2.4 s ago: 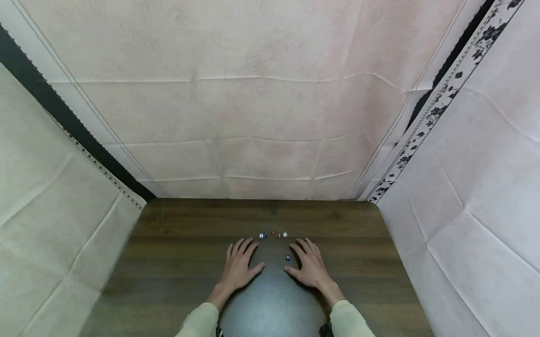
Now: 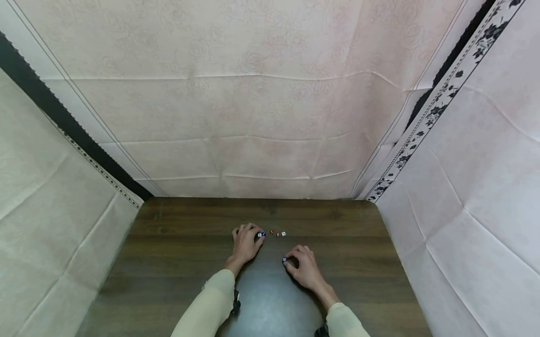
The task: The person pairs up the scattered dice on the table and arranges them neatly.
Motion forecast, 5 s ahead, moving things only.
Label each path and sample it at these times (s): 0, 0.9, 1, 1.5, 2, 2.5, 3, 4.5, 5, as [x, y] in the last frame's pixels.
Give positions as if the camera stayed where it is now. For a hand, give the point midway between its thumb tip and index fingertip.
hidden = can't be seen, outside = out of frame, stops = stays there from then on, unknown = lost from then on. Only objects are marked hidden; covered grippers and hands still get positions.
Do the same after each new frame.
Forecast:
blue die: [263, 234] [264, 234] [264, 234] [263, 235] [263, 235] [261, 238] [264, 251] [275, 268] [275, 268]
left hand: [262, 235] [262, 235] [262, 236] [263, 236] [263, 235] [262, 239] [264, 252] [274, 269] [274, 270]

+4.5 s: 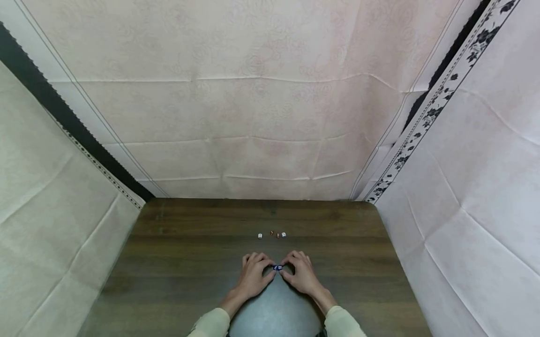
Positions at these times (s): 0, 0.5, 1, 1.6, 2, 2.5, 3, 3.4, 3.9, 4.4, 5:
right hand: [278, 269] [278, 269] [278, 269] [278, 268] [281, 262] [285, 245] [284, 235] [282, 235] [282, 235] stops

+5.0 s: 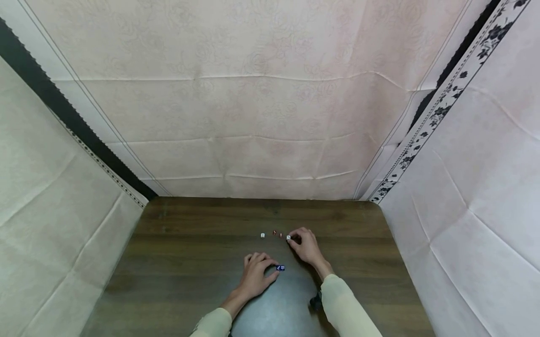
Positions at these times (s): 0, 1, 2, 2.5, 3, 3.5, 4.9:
white die: [289, 238] [285, 253] [282, 256] stops
left hand: [278, 269] [277, 269] [277, 270] [278, 269] [278, 270] [271, 258] [260, 236]
right hand: [286, 239] [282, 255] [280, 258] stops

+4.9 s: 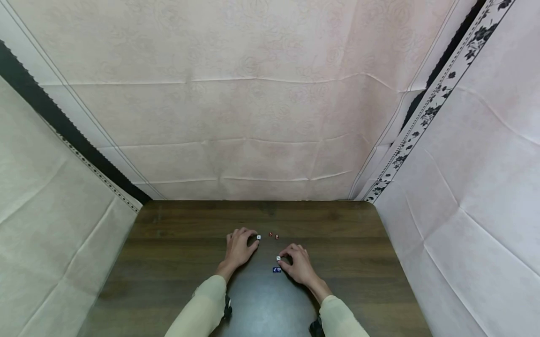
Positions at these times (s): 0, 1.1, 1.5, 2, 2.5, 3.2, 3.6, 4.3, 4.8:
white die: [258, 237] [258, 237] [258, 237] [259, 239] [264, 246] [271, 257] [273, 258] stops
left hand: [256, 238] [257, 238] [257, 239] [258, 241] [262, 248] [269, 258] stops

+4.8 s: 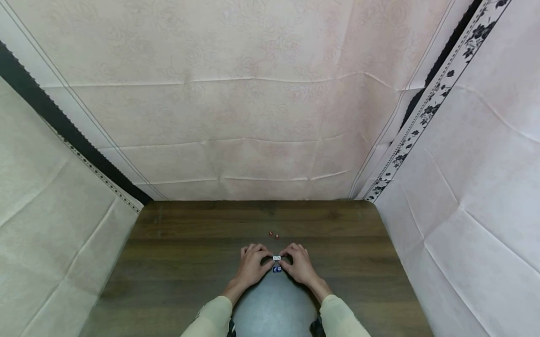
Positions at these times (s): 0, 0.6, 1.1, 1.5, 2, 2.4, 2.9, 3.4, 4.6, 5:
right hand: [277, 259] [277, 260] [277, 260] [279, 258] [282, 249] [280, 240] [277, 237] [276, 237] [276, 238] [277, 242]

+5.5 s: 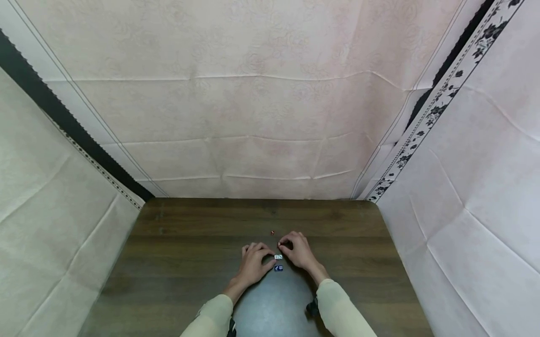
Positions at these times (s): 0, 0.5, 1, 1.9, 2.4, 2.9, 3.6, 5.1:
left hand: [274, 259] [274, 259] [274, 258] [274, 258] [272, 258] [269, 254] [266, 241] [270, 233]

